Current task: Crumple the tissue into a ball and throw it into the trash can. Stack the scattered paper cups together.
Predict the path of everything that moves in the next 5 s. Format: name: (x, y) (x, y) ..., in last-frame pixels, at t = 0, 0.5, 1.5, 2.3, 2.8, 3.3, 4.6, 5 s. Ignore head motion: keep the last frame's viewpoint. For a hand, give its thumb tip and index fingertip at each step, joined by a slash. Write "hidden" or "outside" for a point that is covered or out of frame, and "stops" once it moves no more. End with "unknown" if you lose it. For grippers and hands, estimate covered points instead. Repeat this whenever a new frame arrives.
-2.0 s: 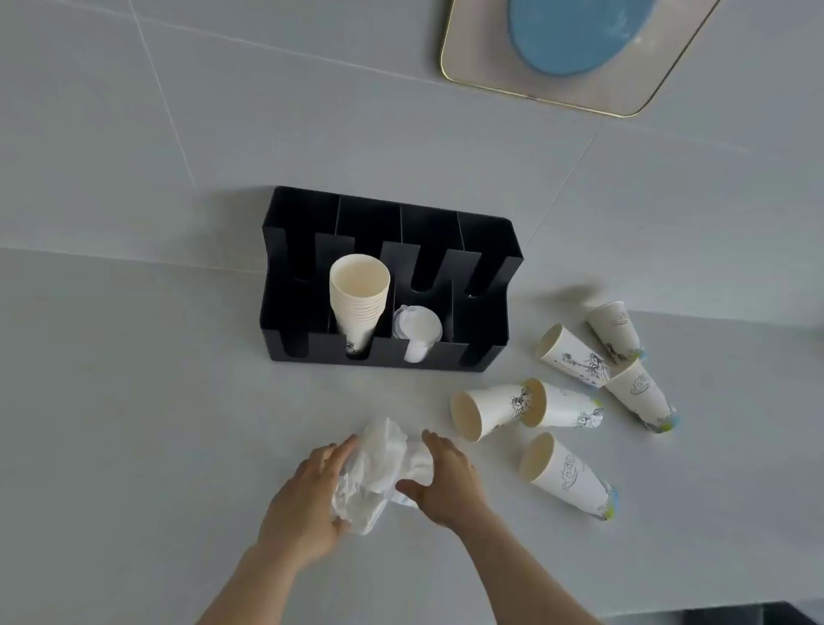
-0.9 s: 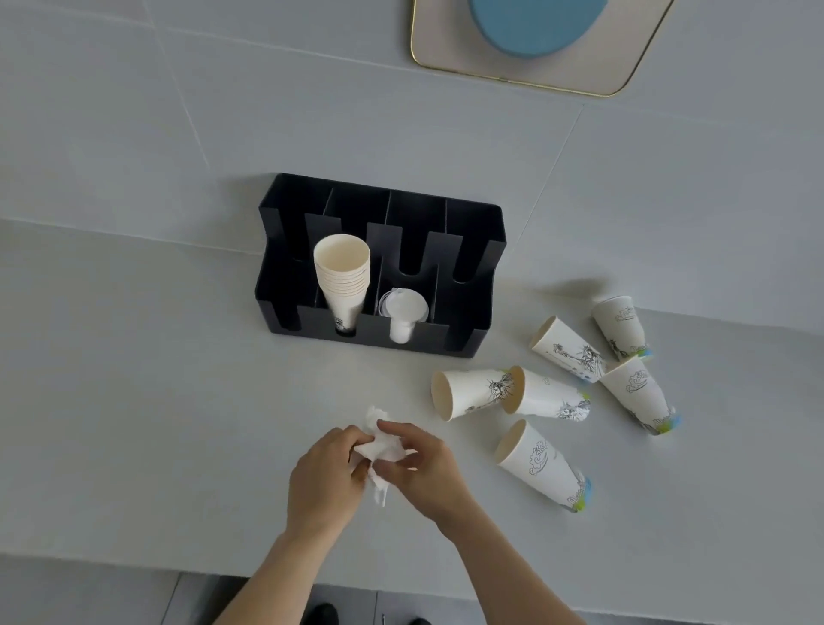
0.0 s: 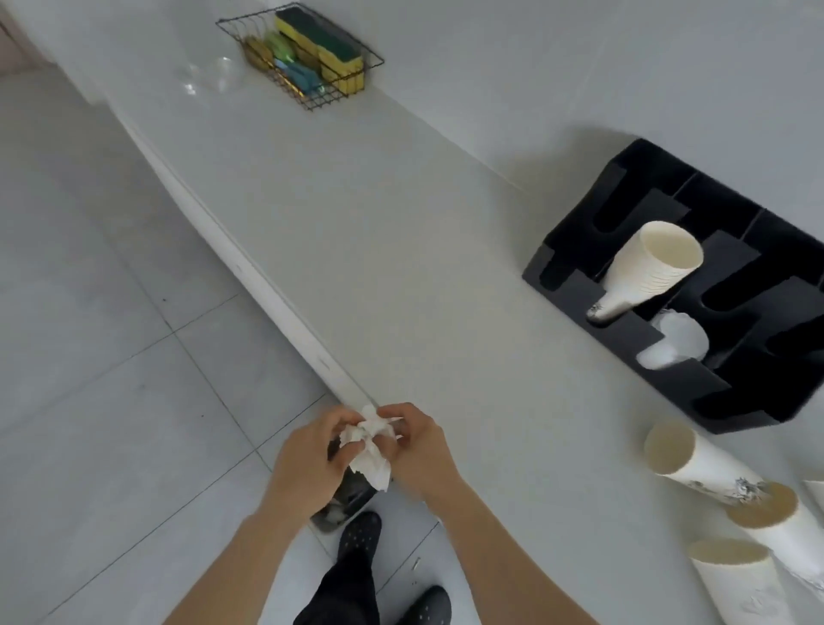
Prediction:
white tissue: (369, 445) (321, 484) (327, 449) (327, 449) hidden hidden hidden hidden
white printed paper cup: (700, 464) (700, 464) (700, 464) (700, 464) (700, 464) (700, 464) (666, 474) (684, 475)
white printed paper cup: (743, 586) (743, 586) (743, 586) (743, 586) (743, 586) (743, 586) outside (719, 470)
left hand: (363, 443)/(366, 427) (315, 477)/(309, 471) (291, 468)/(282, 443) (349, 308)/(342, 265) (648, 405)/(653, 349) (724, 512)/(727, 417) (698, 522)/(721, 415) (709, 533)/(731, 411)
right hand: (382, 436)/(377, 417) (323, 471)/(321, 467) (316, 463)/(330, 435) (398, 331)/(425, 287) (710, 472)/(766, 445) (711, 572)/(784, 539) (785, 470)/outside (702, 477)/(753, 442)

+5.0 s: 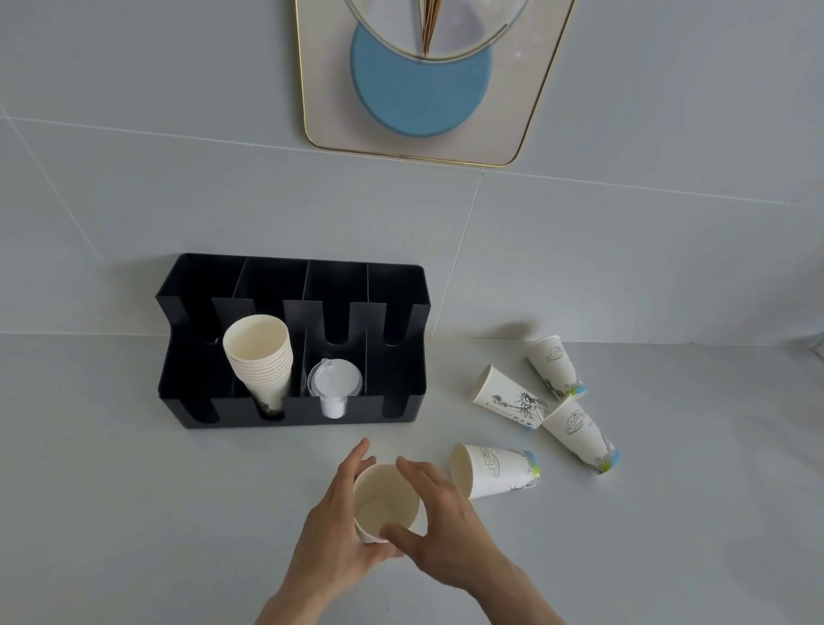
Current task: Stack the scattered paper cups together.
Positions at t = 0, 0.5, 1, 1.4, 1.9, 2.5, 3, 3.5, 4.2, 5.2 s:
white printed paper cup: (385, 513) (376, 514) (382, 507) (384, 508) (381, 510) (388, 508) (405, 485) (405, 486) (406, 495) (410, 484)
white printed paper cup: (494, 470) (494, 470) (510, 477) (448, 423) (414, 473) (391, 496) (410, 475) (412, 475) (406, 488) hidden
white printed paper cup: (509, 397) (509, 397) (509, 397) (509, 397) (509, 397) (509, 397) (500, 396) (487, 413) (429, 455) (405, 481)
left hand: (413, 557)/(369, 443) (404, 551)/(372, 461) (407, 543)/(376, 457) (410, 546)/(376, 458) (399, 541)/(364, 461) (412, 544)/(372, 456) (428, 512)/(393, 442) (430, 509)/(391, 443) (435, 516)/(401, 439) (435, 518)/(404, 438)
right hand: (379, 522)/(398, 449) (462, 494)/(450, 431) (496, 540)/(477, 468) (441, 448)/(473, 376) (413, 503)/(430, 419) (397, 528)/(409, 451) (501, 411)/(516, 374) (473, 427)/(485, 383) (429, 482)/(448, 402) (558, 430)/(580, 398)

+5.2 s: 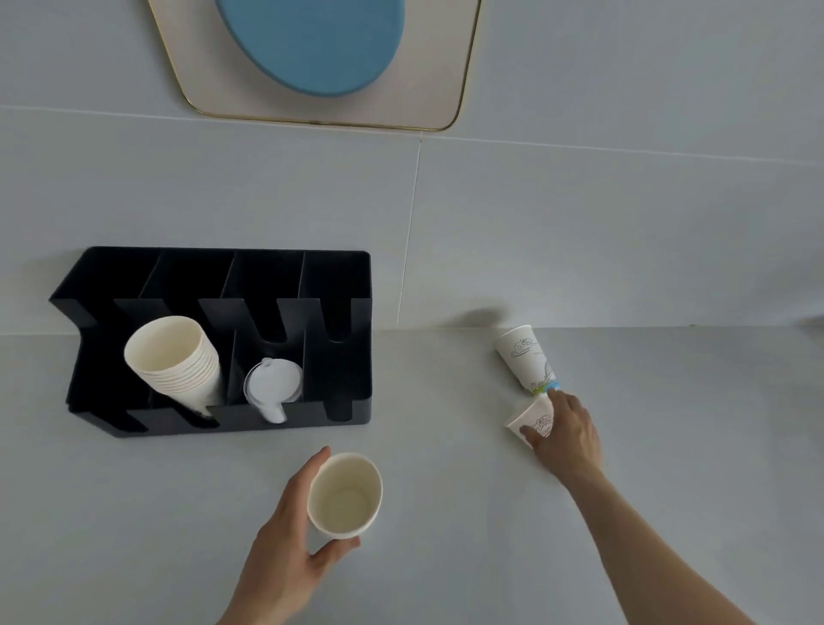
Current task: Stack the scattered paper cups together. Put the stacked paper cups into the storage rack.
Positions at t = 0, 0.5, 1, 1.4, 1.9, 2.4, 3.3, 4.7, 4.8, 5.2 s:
white printed paper cup: (345, 501) (348, 501) (340, 522) (343, 509) (359, 489) (386, 468) (374, 506) (364, 532) (364, 533) (350, 530)
white printed paper cup: (345, 495) (350, 496) (320, 529) hidden hidden hidden hidden hidden hidden hidden
white printed paper cup: (541, 425) (488, 432) (351, 462) (346, 493) (359, 482) (384, 461) (373, 498) hidden hidden hidden
white printed paper cup: (527, 358) (527, 358) (527, 358) (527, 358) (527, 358) (525, 356) (403, 431) (369, 496) (369, 496) (357, 485)
left hand: (361, 547)/(327, 457) (363, 539)/(325, 454) (365, 541)/(325, 458) (367, 538)/(317, 450) (380, 534)/(339, 445) (406, 509)/(366, 429) (398, 533)/(366, 443) (335, 488)/(343, 495) (335, 487)/(342, 495) (321, 475)/(334, 482)
right hand: (522, 434)/(550, 397) (468, 438)/(493, 399) (342, 505)/(373, 406) (342, 529)/(360, 441) (420, 444)/(435, 405) (521, 368)/(542, 357) (389, 490)/(411, 412) (408, 493)/(394, 498) (408, 495)/(393, 497) (397, 479)/(383, 483)

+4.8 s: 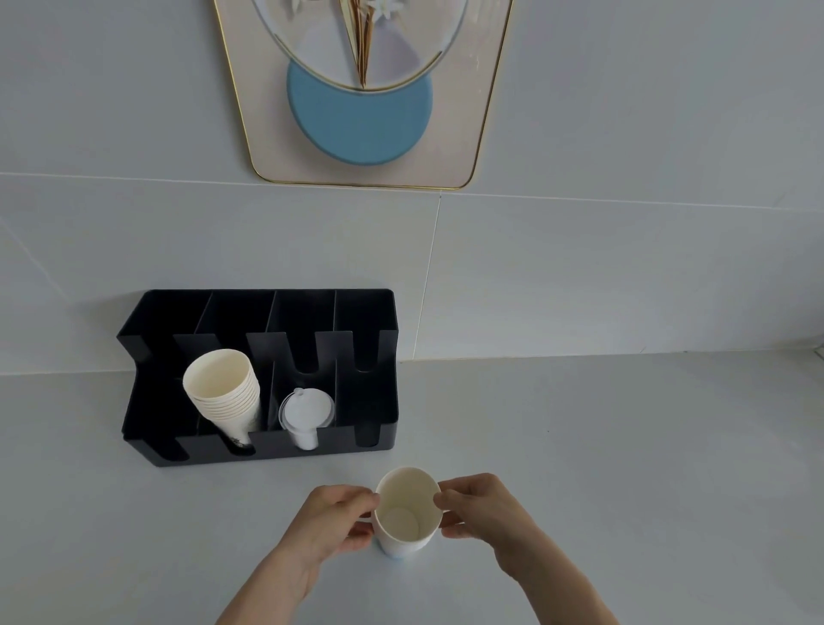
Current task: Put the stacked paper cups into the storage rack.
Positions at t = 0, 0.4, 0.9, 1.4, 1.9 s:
white printed paper cup: (404, 542) (393, 537) (313, 435) (188, 349) (194, 381)
white printed paper cup: (407, 508) (395, 497) (303, 378) (166, 284) (179, 334)
left hand: (376, 500)/(383, 507) (365, 486)/(377, 494) (273, 363)/(285, 377) (135, 266)/(150, 283) (160, 323)/(166, 331)
right hand: (441, 506)/(427, 509) (432, 489)/(420, 494) (352, 359)/(343, 373) (224, 265)/(225, 282) (231, 327)/(229, 334)

